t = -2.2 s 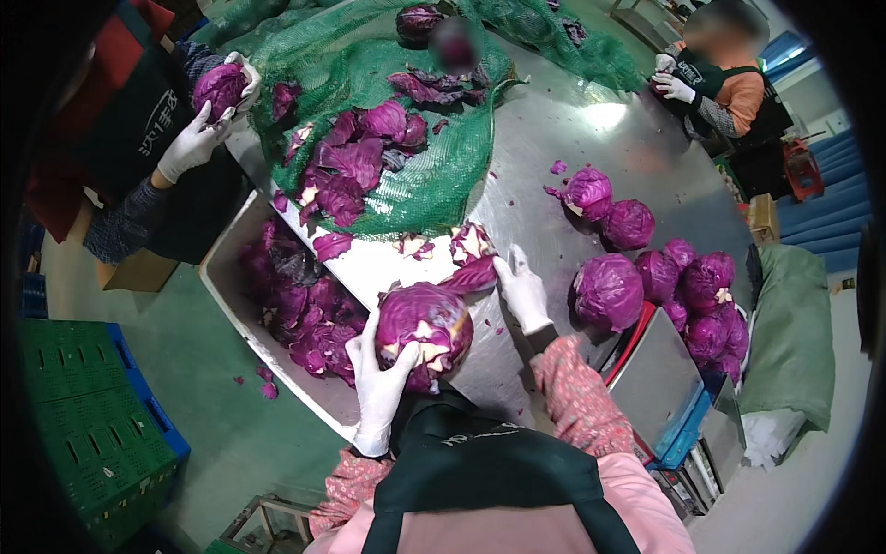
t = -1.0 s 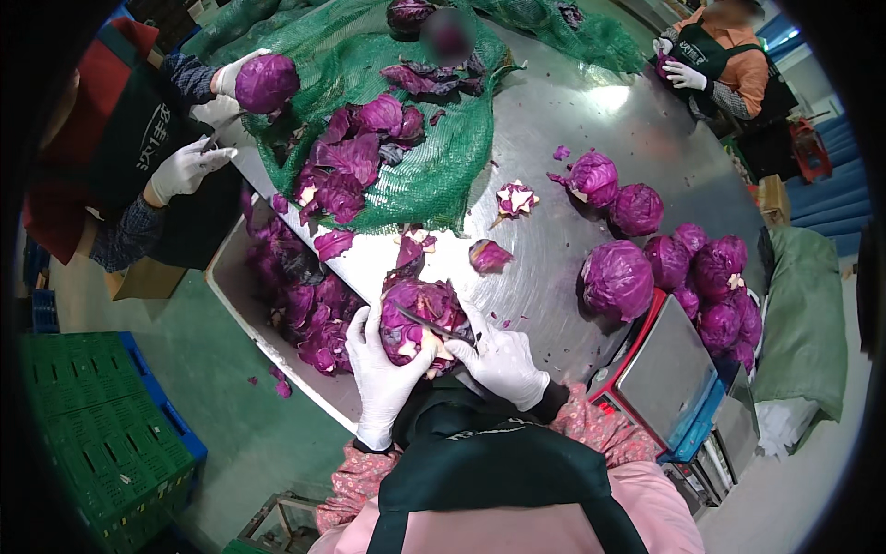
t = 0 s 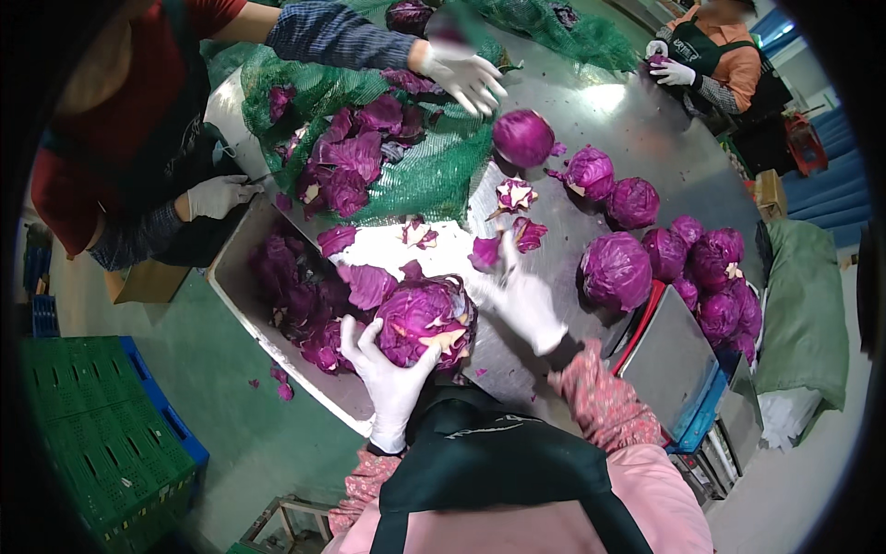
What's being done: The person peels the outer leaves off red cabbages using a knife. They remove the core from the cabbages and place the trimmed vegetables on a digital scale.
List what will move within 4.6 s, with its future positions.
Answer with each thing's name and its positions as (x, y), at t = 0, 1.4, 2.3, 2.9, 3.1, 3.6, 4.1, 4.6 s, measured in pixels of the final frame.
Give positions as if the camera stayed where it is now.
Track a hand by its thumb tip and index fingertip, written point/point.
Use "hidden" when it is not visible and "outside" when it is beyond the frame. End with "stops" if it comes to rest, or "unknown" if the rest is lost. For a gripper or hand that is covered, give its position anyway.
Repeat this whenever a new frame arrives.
large red cabbage: (425, 324) (432, 309) (434, 324) (447, 322) (447, 321) (445, 323) (461, 335) (440, 324)
small knife: hidden (440, 277) (468, 282) (477, 273) (480, 270) (487, 263) (493, 258) (447, 286)
left hand: (431, 347)/(373, 322) (436, 317)/(401, 280) (441, 344)/(373, 320) (471, 343)/(422, 287) (466, 347)/(420, 292) (448, 339)/(400, 302) (472, 356)/(431, 310) (461, 344)/(405, 296)
right hand: (473, 282)/(504, 234) (471, 298)/(465, 276) (463, 337)/(483, 287) (468, 294)/(476, 264) (461, 278)/(470, 264) (478, 307)/(489, 266) (502, 287)/(499, 275) (450, 319)/(465, 258)

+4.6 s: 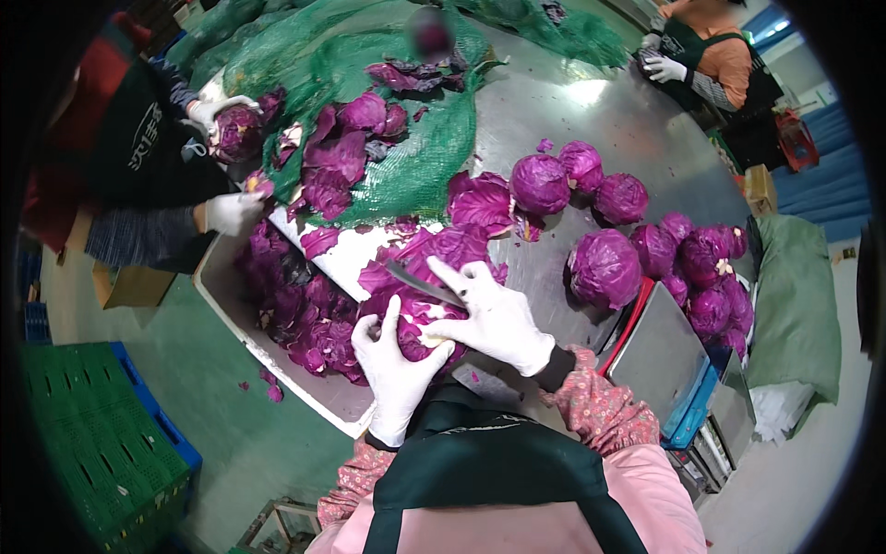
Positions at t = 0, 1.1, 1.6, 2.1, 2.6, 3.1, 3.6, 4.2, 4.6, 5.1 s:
large red cabbage: (422, 325) (454, 313) (468, 312) (420, 332) (430, 332) (389, 318) (355, 308) (420, 335) (421, 339) (431, 336)
small knife: (428, 287) (467, 299) (470, 267) (473, 239) (465, 294) (454, 283) (446, 274) (467, 309) (446, 333) (429, 335)
left hand: (444, 345)/(386, 298) (466, 317)/(432, 278) (493, 318)/(462, 287) (408, 345)/(373, 314) (417, 335)/(386, 306) (358, 331)/(340, 308) (355, 322)/(318, 300) (401, 359)/(386, 304) (456, 367)/(381, 312) (469, 361)/(397, 313)
right hand: (431, 321)/(447, 258) (478, 318)/(494, 290) (503, 294)/(503, 269) (471, 253)/(487, 253) (458, 341)/(465, 308) (482, 317)/(489, 289) (445, 288)/(436, 286) (455, 315)/(455, 301) (456, 352)/(457, 299) (451, 353)/(464, 297)

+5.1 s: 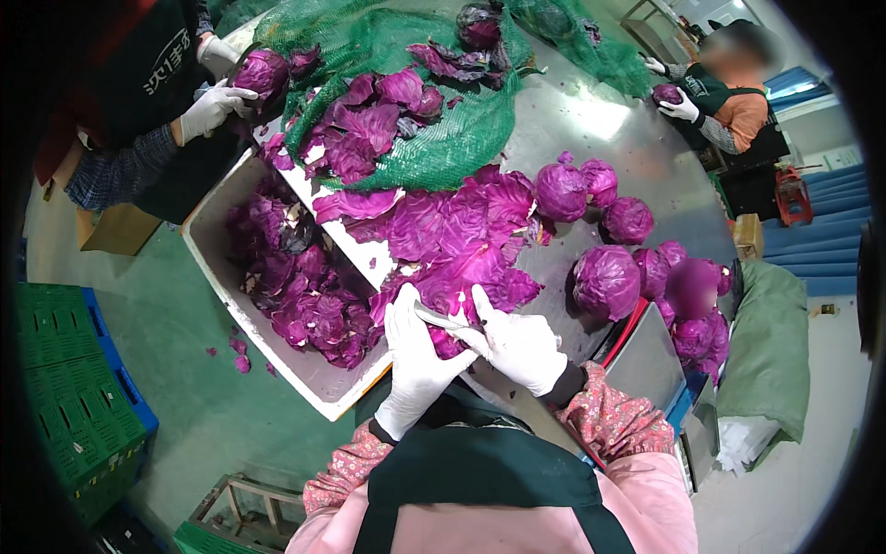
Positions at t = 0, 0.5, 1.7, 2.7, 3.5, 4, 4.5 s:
large red cabbage: (442, 321) (461, 322) (422, 356) (400, 345) (415, 386) (421, 375) (425, 361)
small knife: (440, 320) (457, 244) (453, 310) (423, 360) (428, 406) (398, 350) (466, 331)
left hand: (474, 353)/(413, 293) (484, 347)/(418, 292) (433, 367)/(373, 331) (355, 332)/(381, 315) (416, 369)/(444, 355) (390, 341)/(432, 341) (396, 345)/(443, 348)
right hand: (460, 342)/(481, 287) (462, 285)/(483, 261) (444, 341)/(448, 298) (423, 362)/(408, 344) (460, 387)/(440, 360) (419, 364)/(411, 336) (464, 349)/(455, 314)

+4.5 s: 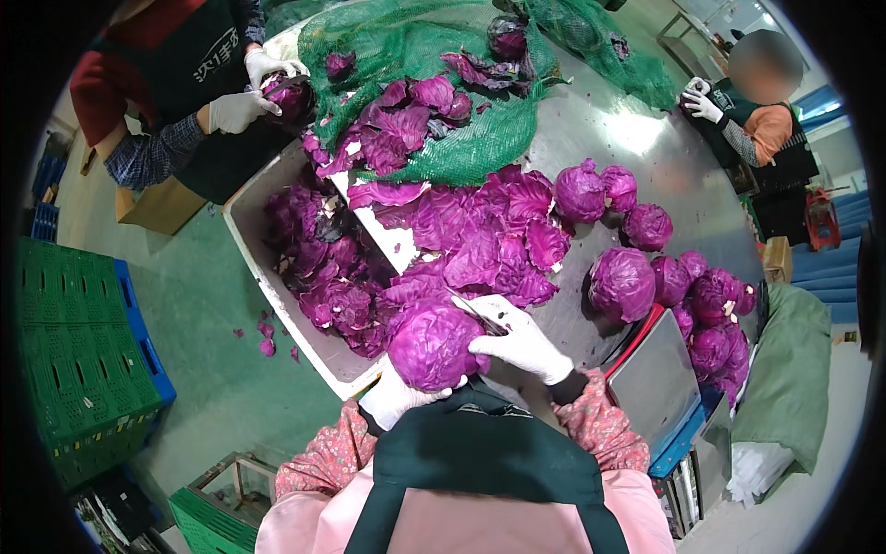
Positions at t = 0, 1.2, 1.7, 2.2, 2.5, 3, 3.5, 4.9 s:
large red cabbage: (436, 346) (445, 311) (430, 325) (449, 336) (456, 339) (451, 332) (450, 332) (387, 304)
small knife: (473, 314) hidden (492, 325) (498, 335) (491, 337) (521, 288) (504, 318) (489, 299)
left hand: (410, 329)/(455, 335) (455, 331)/(408, 282) (379, 296)/(420, 294) (414, 315)/(412, 307) (456, 339)/(425, 297) (446, 322)/(425, 290) (439, 312)/(430, 287) (349, 280)/(363, 272)
right hand: (469, 330)/(464, 298) (480, 249)/(487, 250) (462, 342)/(467, 292) (478, 347)/(484, 318) (487, 347)/(489, 319) (513, 306)/(508, 303) (474, 328)/(469, 306) (490, 327)/(497, 291)

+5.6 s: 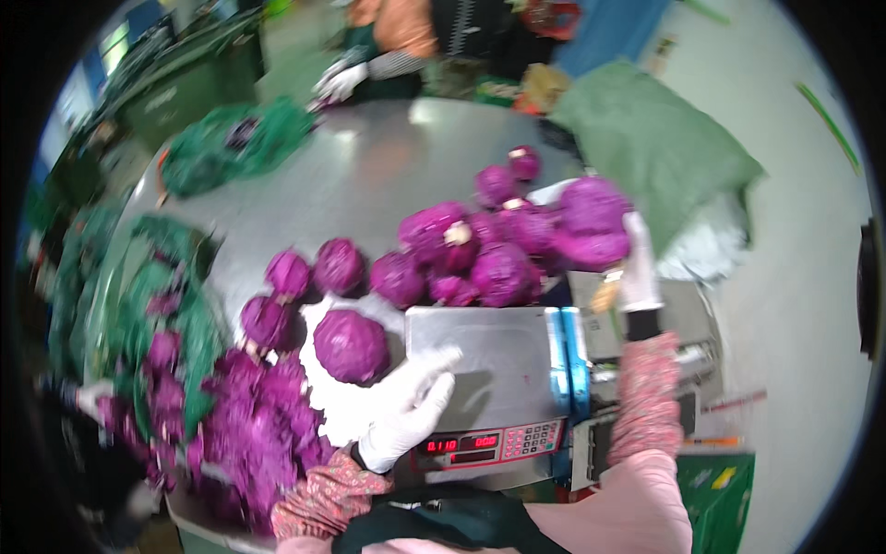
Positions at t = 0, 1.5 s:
left hand: (447, 382)/(444, 356) (157, 351)/(159, 346)
right hand: (625, 225)/(617, 209) (265, 397)/(270, 393)

